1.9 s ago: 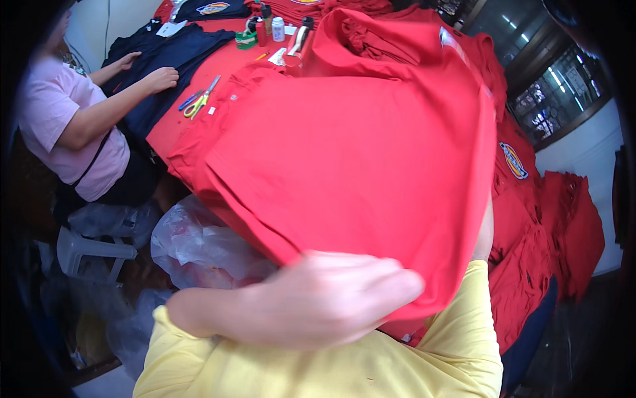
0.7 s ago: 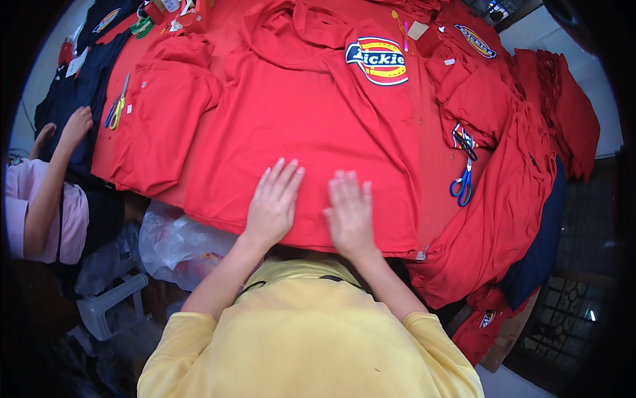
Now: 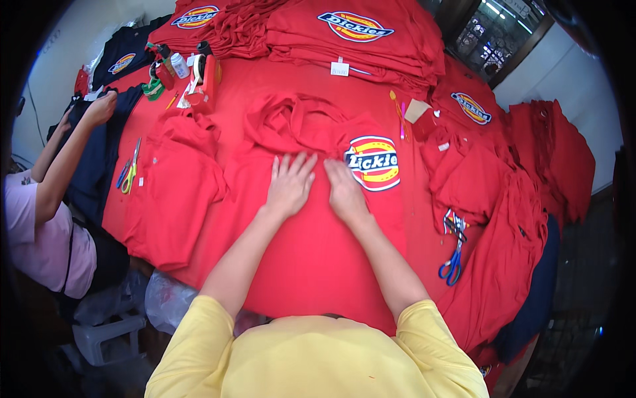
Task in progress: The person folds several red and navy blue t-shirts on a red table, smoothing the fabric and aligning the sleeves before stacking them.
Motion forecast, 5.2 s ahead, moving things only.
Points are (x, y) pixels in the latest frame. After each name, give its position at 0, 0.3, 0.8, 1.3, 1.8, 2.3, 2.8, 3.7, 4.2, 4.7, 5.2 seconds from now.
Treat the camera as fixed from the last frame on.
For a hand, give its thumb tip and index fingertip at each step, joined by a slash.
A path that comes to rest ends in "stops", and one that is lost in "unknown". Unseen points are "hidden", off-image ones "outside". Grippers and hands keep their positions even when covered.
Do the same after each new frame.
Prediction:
red Dickies t-shirt: (318, 211) (318, 189) (312, 194) (321, 196) (312, 196) (310, 201) (301, 204) (319, 199) (315, 197) (315, 195) (325, 213)
red squeeze bottle with white nozzle: (424, 125) (424, 125) (424, 125) (424, 125) (386, 146) (335, 168) (329, 162) (429, 131) (433, 124) stops
left hand: (307, 181)/(307, 160) (300, 147)/(298, 128) (297, 170)/(293, 148) (287, 161)/(286, 141) (308, 130)/(304, 133) (310, 131)/(310, 136) (316, 128)/(310, 134) (319, 129)/(311, 133) (316, 140)/(317, 136) (298, 127)/(308, 138) (303, 151)/(313, 150)
right hand: (333, 189)/(327, 167) (355, 145)/(357, 132) (340, 180)/(335, 158) (403, 138)/(421, 133) (391, 145)/(394, 135) (337, 165)/(343, 154) (336, 166)/(339, 151) (428, 138)/(438, 136) (375, 131)/(390, 120) (314, 135)/(315, 143) (304, 147)/(318, 152)

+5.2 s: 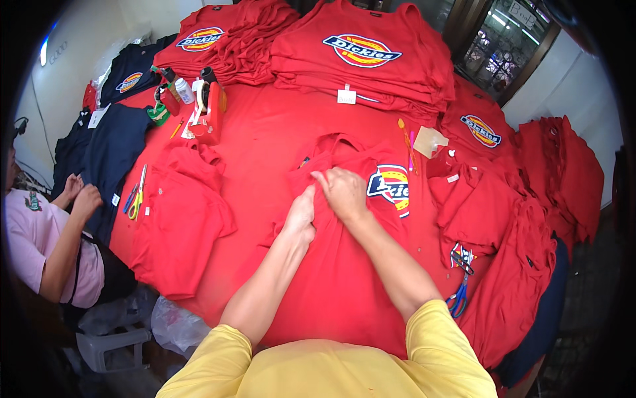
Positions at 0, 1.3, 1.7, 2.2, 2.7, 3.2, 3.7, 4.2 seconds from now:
red Dickies t-shirt: (328, 249) (329, 248) (324, 270) (320, 266) (339, 256) (325, 253) (333, 248) (331, 258)
left hand: (305, 186)/(316, 184) (319, 203)/(322, 191) (301, 185)/(320, 185) (303, 203)/(316, 200) (325, 195)/(336, 203) (304, 172)/(310, 179) (302, 165)/(309, 167) (312, 177)/(314, 181)
right hand: (306, 183)/(320, 188) (337, 162)/(342, 173) (297, 198)/(315, 202) (287, 213)/(297, 222) (310, 190)/(320, 197) (341, 160)/(337, 179) (339, 167)/(337, 170) (333, 173)/(338, 173)

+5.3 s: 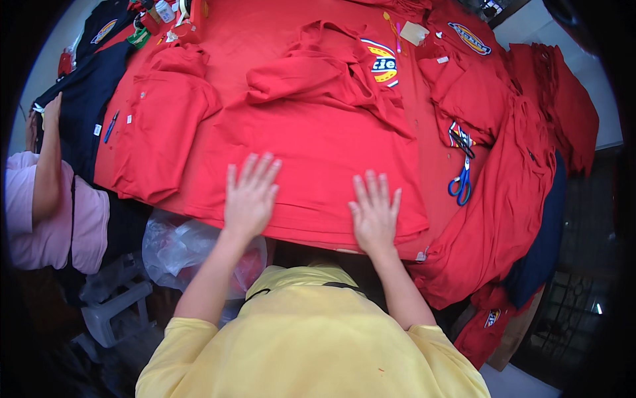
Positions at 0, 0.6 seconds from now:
left hand: (274, 180)/(276, 155) (326, 223)/(324, 215)
right hand: (350, 199)/(358, 172) (349, 243)/(343, 234)

